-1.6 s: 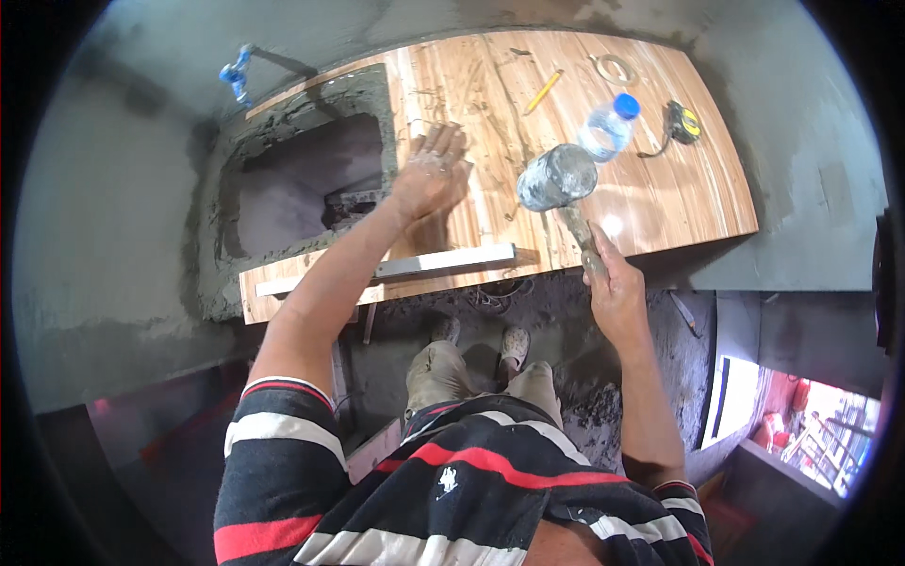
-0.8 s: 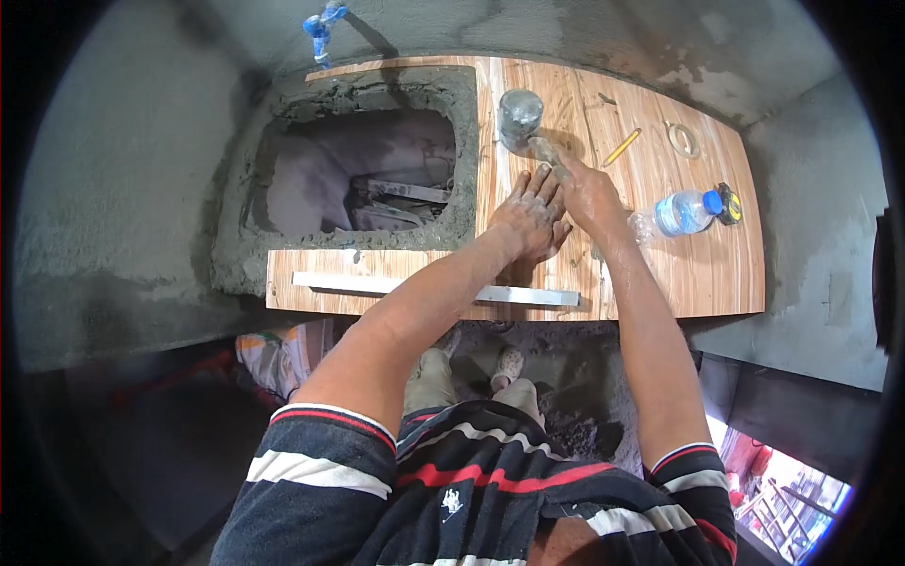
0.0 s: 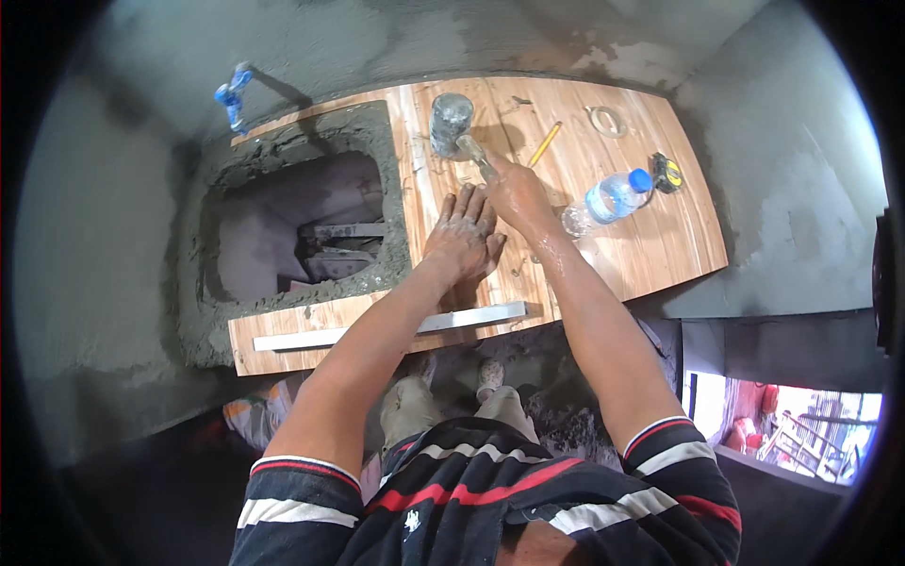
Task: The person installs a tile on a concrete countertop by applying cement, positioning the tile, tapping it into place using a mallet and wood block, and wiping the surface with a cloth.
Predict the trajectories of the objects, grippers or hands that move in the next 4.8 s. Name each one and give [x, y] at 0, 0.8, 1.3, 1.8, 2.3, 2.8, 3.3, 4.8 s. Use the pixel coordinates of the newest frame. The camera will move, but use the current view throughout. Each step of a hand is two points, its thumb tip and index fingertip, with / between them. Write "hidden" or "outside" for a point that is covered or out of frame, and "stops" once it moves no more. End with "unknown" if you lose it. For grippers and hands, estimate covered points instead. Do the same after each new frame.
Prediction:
rubber mallet: [465, 143] [466, 131] [440, 121] [433, 124] [650, 241] [645, 364] [651, 377] [647, 347]
right hand: [489, 174]/[486, 150] [487, 157]/[486, 140] [466, 145]/[462, 125] [457, 144]/[452, 123] [623, 281]/[620, 261] [634, 390]/[630, 373] [641, 400]/[633, 387] [643, 369]/[636, 359]

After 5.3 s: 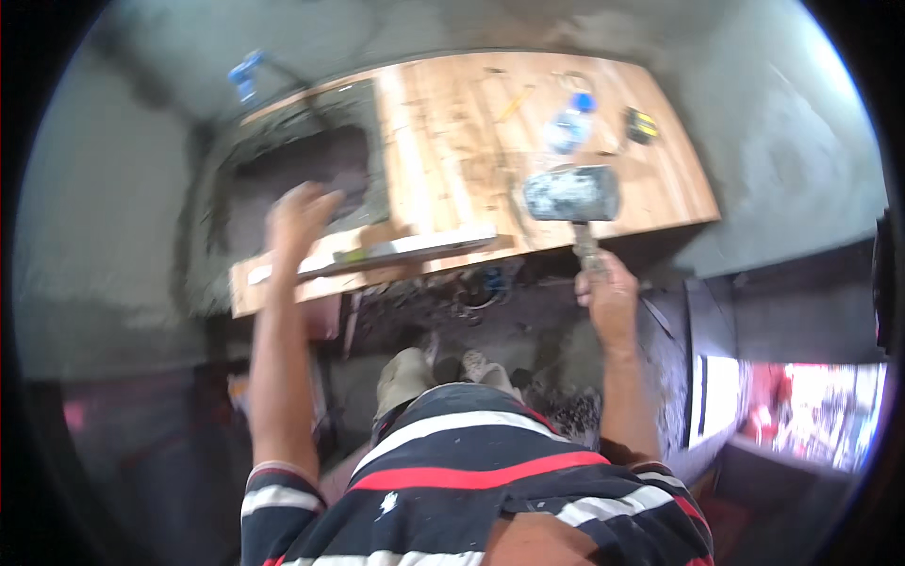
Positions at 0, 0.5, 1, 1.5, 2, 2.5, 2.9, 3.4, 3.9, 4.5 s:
rubber mallet: [583, 231] [643, 249] [597, 235] [665, 215] [681, 168] [666, 133] [674, 137] stops
silver spirit level: [375, 253] [375, 253] [375, 253] [375, 253] [375, 253] [375, 253] [375, 253] [374, 252] [395, 240] [646, 144]
left hand: [342, 195]/[332, 192] [287, 358]/[287, 362] [333, 409]/[333, 418] [300, 387]/[306, 388] [364, 427]/[366, 430] [384, 450]/[381, 450] [373, 422]/[374, 426] [337, 408]/[339, 410] [348, 430]/[347, 430] [359, 385]/[359, 388]
right hand: [596, 264]/[586, 256] [641, 274]/[626, 269] [597, 267]/[587, 261] [660, 235]/[661, 237] [678, 175]/[681, 179] [662, 138]/[671, 145] [668, 151]/[663, 143] [414, 264]/[402, 224] [461, 253]/[454, 228] [639, 151]/[647, 161]

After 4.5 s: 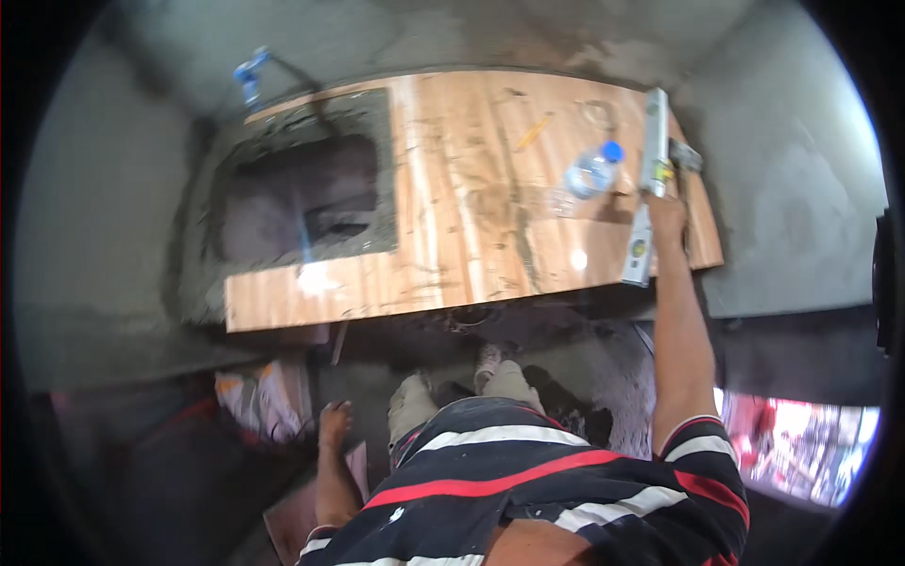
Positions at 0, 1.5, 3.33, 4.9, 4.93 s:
silver spirit level: [652, 184] [631, 167] stops
left hand: [348, 404]/[348, 407] [318, 404]/[321, 401] [427, 469]/[425, 456] [392, 534]/[385, 522] [397, 533]/[390, 520]
right hand: [644, 189]/[651, 199] [599, 414]/[609, 414] outside [505, 497]/[513, 497] [504, 497]/[512, 498]

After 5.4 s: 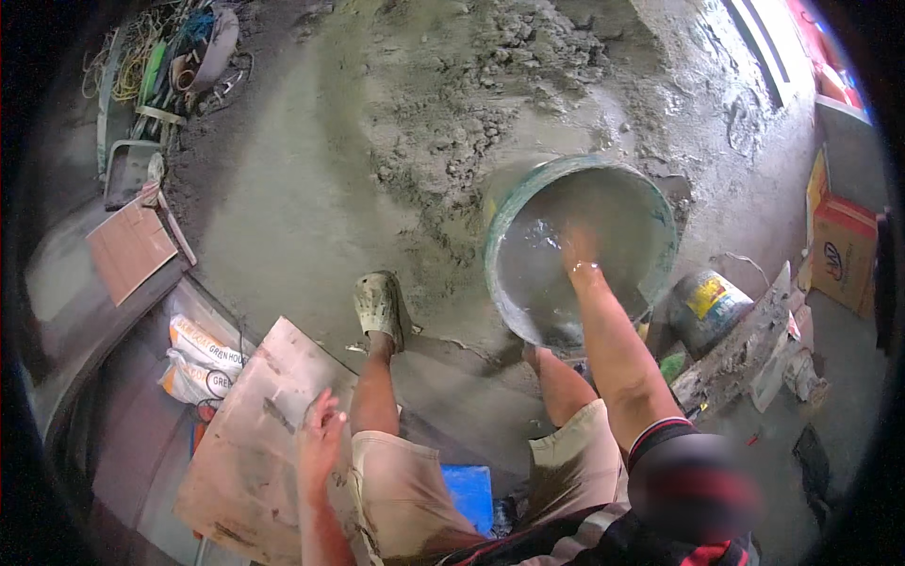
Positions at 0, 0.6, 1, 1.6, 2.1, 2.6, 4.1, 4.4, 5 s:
left hand: [340, 417]/[325, 392] [408, 392]/[392, 362] [572, 316]/[574, 292] [189, 358]/[209, 337] unknown
right hand: [560, 235]/[570, 229] [580, 254]/[580, 252] [574, 379]/[560, 344] [653, 403]/[665, 385] [625, 343]/[623, 351] unknown

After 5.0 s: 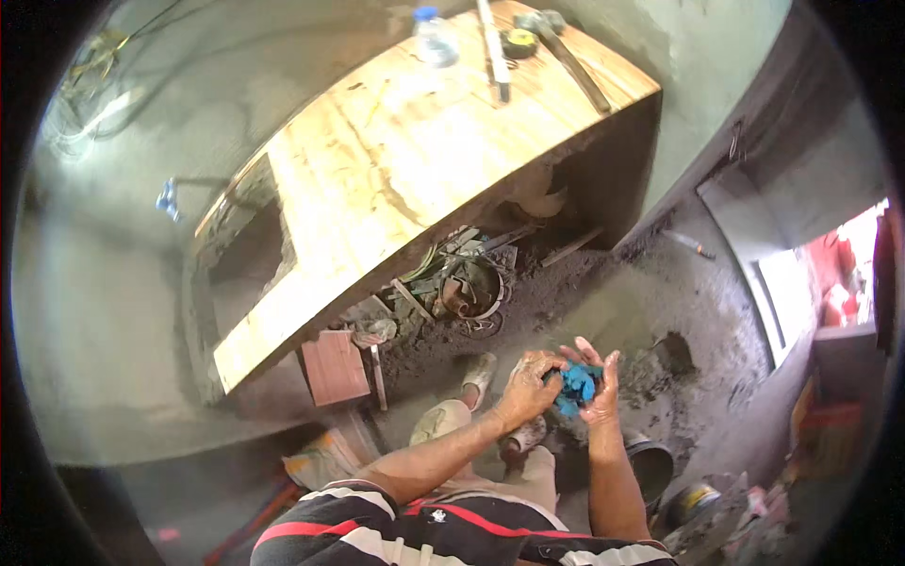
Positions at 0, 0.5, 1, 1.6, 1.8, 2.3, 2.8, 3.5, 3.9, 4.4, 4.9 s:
blue cloth: [575, 386] [362, 306] [247, 331] [279, 177] [326, 89] [357, 72] [329, 103] [396, 205] [509, 326] [362, 224] [381, 102]
left hand: [553, 375]/[561, 363] [387, 311]/[392, 283] [260, 353]/[264, 334] [270, 204]/[296, 194] [333, 239]/[307, 225] [344, 303]/[334, 279] [346, 306]/[337, 279] [345, 294]/[334, 270] [404, 333]/[386, 275] [345, 235]/[393, 218] [297, 328]/[279, 307]
right hand: [607, 352]/[583, 342] [393, 321]/[411, 258] [363, 138]/[357, 131] [298, 197]/[290, 163] [330, 90]/[343, 74] [359, 82]/[365, 71] [349, 115]/[341, 113] [438, 236]/[424, 220] [524, 322]/[515, 299] [390, 247]/[401, 194] [379, 115]/[392, 92]

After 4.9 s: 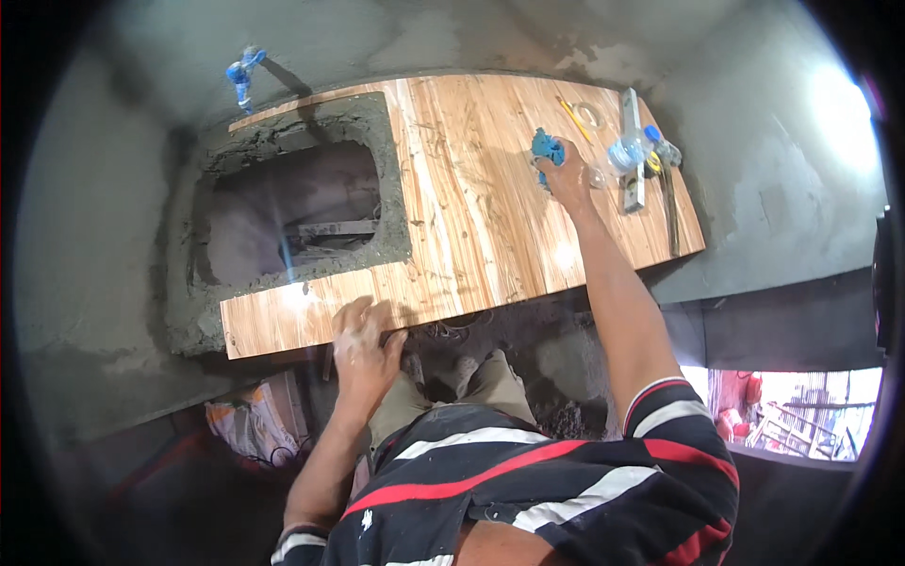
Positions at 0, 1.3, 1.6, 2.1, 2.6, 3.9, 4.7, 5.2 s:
blue cloth: [546, 150] [401, 129] [422, 260] [389, 380] [400, 282] [487, 196] [542, 266] [487, 140]
left hand: [399, 335]/[386, 307] [362, 345]/[321, 331] [369, 349]/[330, 327] [376, 387]/[403, 370] [413, 301]/[406, 281] [498, 227]/[493, 212] [538, 287]/[543, 245] [489, 153]/[488, 134]
right hand: [537, 160]/[552, 143] [402, 144]/[398, 121] [437, 271]/[417, 251] [399, 399]/[402, 358] [529, 385]/[549, 344] [556, 470]/[558, 464] [583, 290]/[560, 259] [568, 338]/[565, 323]

